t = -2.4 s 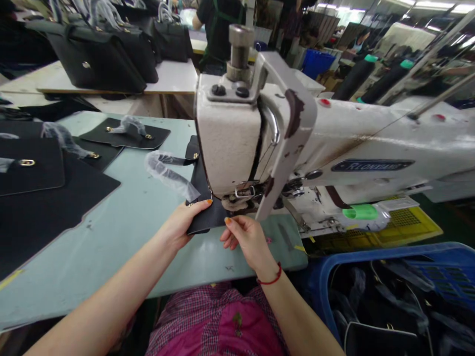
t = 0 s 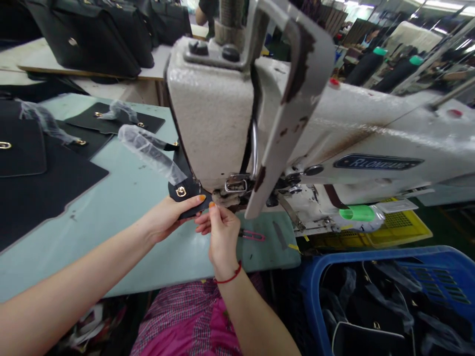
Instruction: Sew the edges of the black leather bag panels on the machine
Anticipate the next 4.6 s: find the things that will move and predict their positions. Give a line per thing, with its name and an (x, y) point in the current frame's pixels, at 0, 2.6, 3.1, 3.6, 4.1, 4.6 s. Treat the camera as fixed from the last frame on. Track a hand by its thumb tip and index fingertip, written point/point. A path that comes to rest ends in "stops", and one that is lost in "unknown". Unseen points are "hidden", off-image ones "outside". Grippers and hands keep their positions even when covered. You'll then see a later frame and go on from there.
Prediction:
black leather panel with wrapped handle: (189, 188) (150, 227) (155, 226) (161, 225) (147, 239) (144, 238)
pink thread snips: (252, 235) (202, 210) (249, 228) (260, 245) stops
left hand: (204, 201)/(202, 199) (163, 127)/(167, 145) unknown
right hand: (212, 205)/(202, 220) (200, 217)/(201, 222) (255, 235)/(253, 226) (226, 224)/(219, 232) (225, 223)/(231, 240) (224, 217)/(234, 236)

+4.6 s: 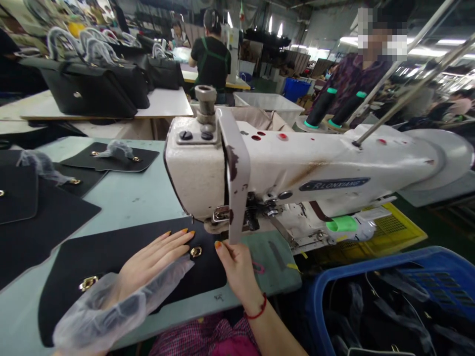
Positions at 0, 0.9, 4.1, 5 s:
black leather panel with wrapped handle: (137, 275) (142, 266) (160, 245) (157, 250)
left hand: (172, 263)/(190, 248) (178, 242)/(186, 229) (211, 237)/(201, 256) (211, 228)/(204, 240)
right hand: (218, 243)/(229, 262) (217, 259)/(215, 278) (219, 253)/(213, 272) (214, 275)/(208, 295)

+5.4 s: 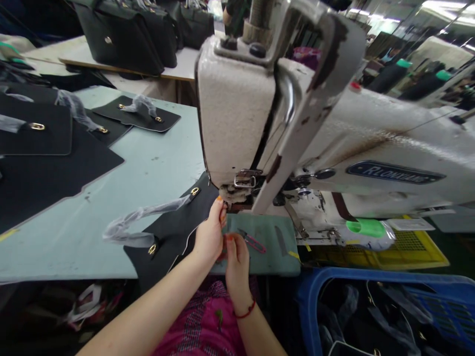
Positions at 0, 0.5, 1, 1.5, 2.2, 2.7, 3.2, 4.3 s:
black leather panel with wrapped handle: (174, 232) (178, 238) (177, 258) (224, 273) (209, 278) (210, 280) (210, 270) (209, 249)
right hand: (232, 237)/(222, 242) (218, 203)/(208, 219) (216, 208)/(220, 230) (225, 210)/(233, 228) (216, 254)/(213, 257) (223, 266)/(219, 279) (223, 262)/(219, 282) (224, 218)/(226, 236)

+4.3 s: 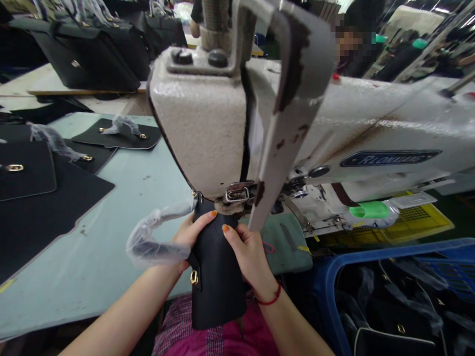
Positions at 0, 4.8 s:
black leather panel with wrapped handle: (217, 262) (189, 220)
right hand: (226, 228)/(232, 245) (217, 212)/(209, 227)

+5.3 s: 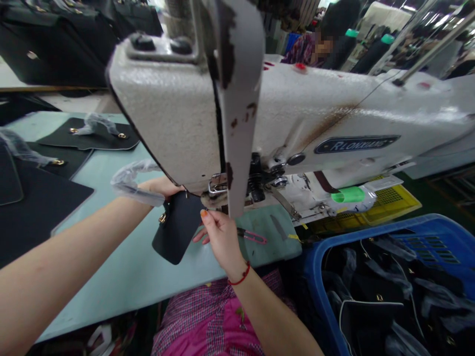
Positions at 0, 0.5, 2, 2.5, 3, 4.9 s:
black leather panel with wrapped handle: (180, 220) (202, 240) (198, 219) (198, 216) (202, 222) (196, 213)
right hand: (203, 212)/(200, 227) (213, 221)/(217, 237) (212, 215)/(224, 232) (227, 215)/(228, 224) (232, 208)/(233, 213) (218, 228)/(210, 235)

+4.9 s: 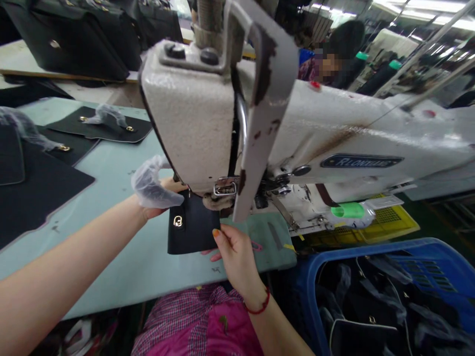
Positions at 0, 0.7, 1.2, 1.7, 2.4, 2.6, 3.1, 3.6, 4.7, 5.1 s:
black leather panel with wrapped handle: (194, 213) (191, 218) (189, 219) (190, 218) (181, 204) (179, 203) (174, 195) (163, 227) (165, 213) (151, 231)
right hand: (215, 229)/(207, 236) (217, 247)/(204, 240) (216, 240)/(212, 256) (218, 236)/(218, 253) (217, 215)/(213, 230) (218, 219)/(211, 227) (211, 236)/(204, 245) (229, 229)/(224, 241) (203, 218)/(209, 238) (207, 222)/(216, 241)

